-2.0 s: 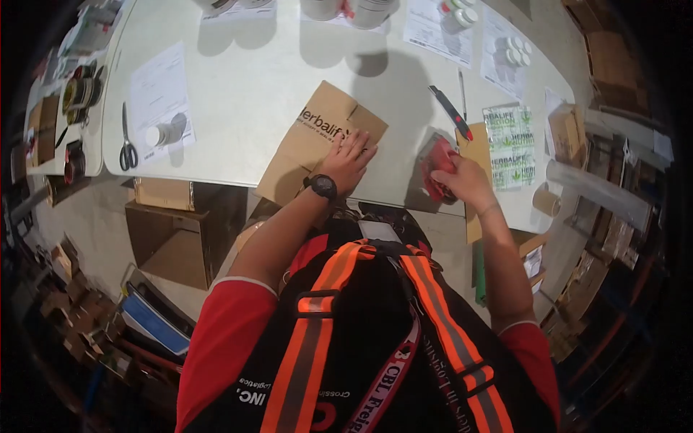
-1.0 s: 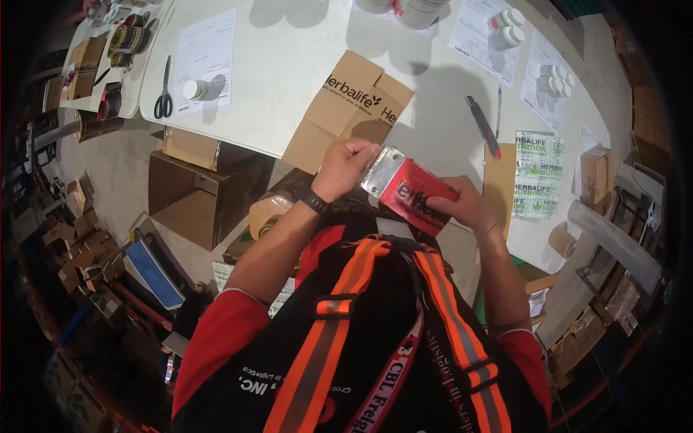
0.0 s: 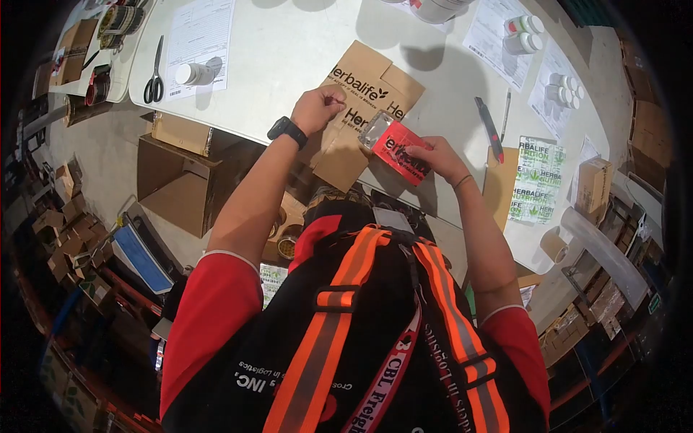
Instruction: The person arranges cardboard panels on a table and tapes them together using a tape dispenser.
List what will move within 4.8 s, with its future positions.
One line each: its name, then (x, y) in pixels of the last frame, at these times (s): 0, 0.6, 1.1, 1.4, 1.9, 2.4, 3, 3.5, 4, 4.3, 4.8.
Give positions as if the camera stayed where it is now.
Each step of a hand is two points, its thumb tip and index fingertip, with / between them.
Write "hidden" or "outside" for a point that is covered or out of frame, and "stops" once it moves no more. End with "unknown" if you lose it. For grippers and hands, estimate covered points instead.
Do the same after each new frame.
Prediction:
flattened brown Herbalife cardboard box: (358, 115) (358, 115) (360, 113) (360, 113) (364, 114) (374, 115) (380, 125) (335, 107) (339, 97) stops
red tape dispenser: (397, 147) (396, 148) (395, 149) (395, 148) (424, 171) (425, 174) (440, 175) (387, 137) (367, 126) (365, 123) (375, 123)
left hand: (342, 107)/(340, 102) (343, 109)/(341, 100) (338, 108)/(328, 73) (365, 159)/(361, 105) (365, 159)/(362, 104) (382, 168)/(382, 116) (369, 164)/(347, 116) (318, 141)/(299, 104) (325, 122)/(319, 71) (324, 120)/(331, 72) (333, 126)/(332, 71)
right hand: (406, 150)/(408, 155) (404, 150)/(406, 155) (404, 151)/(406, 155) (404, 151)/(405, 154) (429, 170)/(431, 173) (429, 169)/(437, 176) (453, 172)/(454, 178) (396, 133)/(400, 142) (372, 127)/(380, 132) (369, 120)/(379, 129) (382, 120)/(389, 129)

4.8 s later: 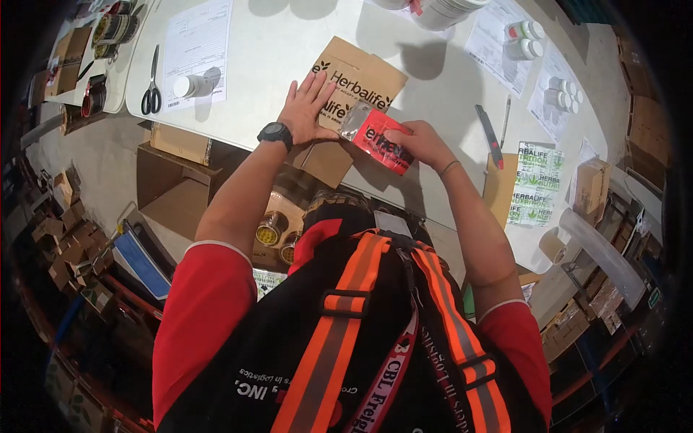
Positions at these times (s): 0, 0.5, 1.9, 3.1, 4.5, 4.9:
flattened brown Herbalife cardboard box: (342, 109) (343, 110) (342, 109) hidden (345, 111) (386, 129)
red tape dispenser: (378, 136) (380, 136) (383, 134) (384, 134) (404, 144) (442, 165)
right hand: (385, 134)/(392, 141) (387, 133)/(396, 141) (389, 129)/(396, 138) (391, 129)/(396, 137) (406, 138)/(419, 147) (446, 157)/(451, 169)

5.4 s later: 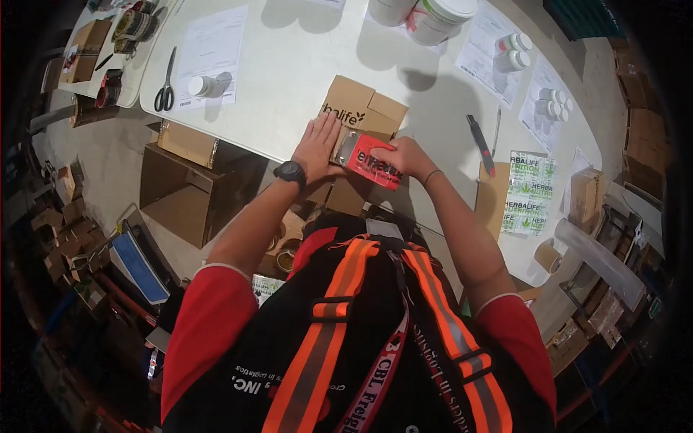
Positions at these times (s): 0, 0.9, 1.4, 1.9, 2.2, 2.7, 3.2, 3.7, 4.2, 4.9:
flattened brown Herbalife cardboard box: (350, 145) (356, 149) (358, 149) (357, 145) (359, 145) (362, 145) (364, 147) (377, 157) (337, 142) (341, 139)
red tape dispenser: (368, 158) (392, 174) (394, 176) (397, 175) (400, 178) (402, 180) (413, 190) (432, 187) (363, 160) (390, 164)
left hand: (342, 167)/(334, 118) (350, 172)/(342, 124) (370, 188)/(345, 136) (375, 195)/(351, 143) (374, 194)/(355, 141) (374, 194)/(368, 143) (378, 192)/(373, 142) (383, 196)/(357, 147) (328, 176)/(297, 136) (331, 159)/(331, 116)
right hand: (371, 153)/(386, 159) (397, 171)/(410, 183) (399, 171)/(408, 179) (403, 173)/(412, 185) (407, 178)/(415, 189) (405, 175)/(417, 187) (417, 183)/(428, 195) (436, 179)/(444, 191) (360, 155)/(377, 160) (388, 157)/(401, 169)

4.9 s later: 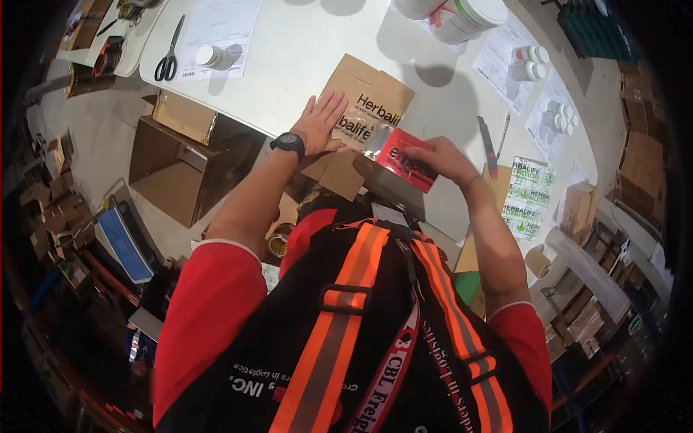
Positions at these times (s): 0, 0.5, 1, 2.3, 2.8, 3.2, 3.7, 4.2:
flattened brown Herbalife cardboard box: (352, 126) (353, 126) (355, 127) (357, 130) (371, 140) (367, 135) (341, 130) (348, 136)
red tape dispenser: (403, 156) (401, 160) (399, 162) (415, 171) (420, 180) (455, 182) (467, 161) (547, 266)
left hand: (339, 145)/(344, 101) (341, 145)/(346, 99) (342, 148)/(349, 101) (359, 155)/(380, 118) (371, 160)/(388, 139) (367, 146)/(383, 124) (319, 148)/(327, 115) (367, 138)/(342, 100)
right hand: (403, 149)/(412, 162) (406, 154)/(416, 168) (403, 156)/(415, 170) (411, 159)/(422, 166) (413, 164)/(417, 158) (441, 177)/(444, 173) (452, 170)/(463, 160) outside

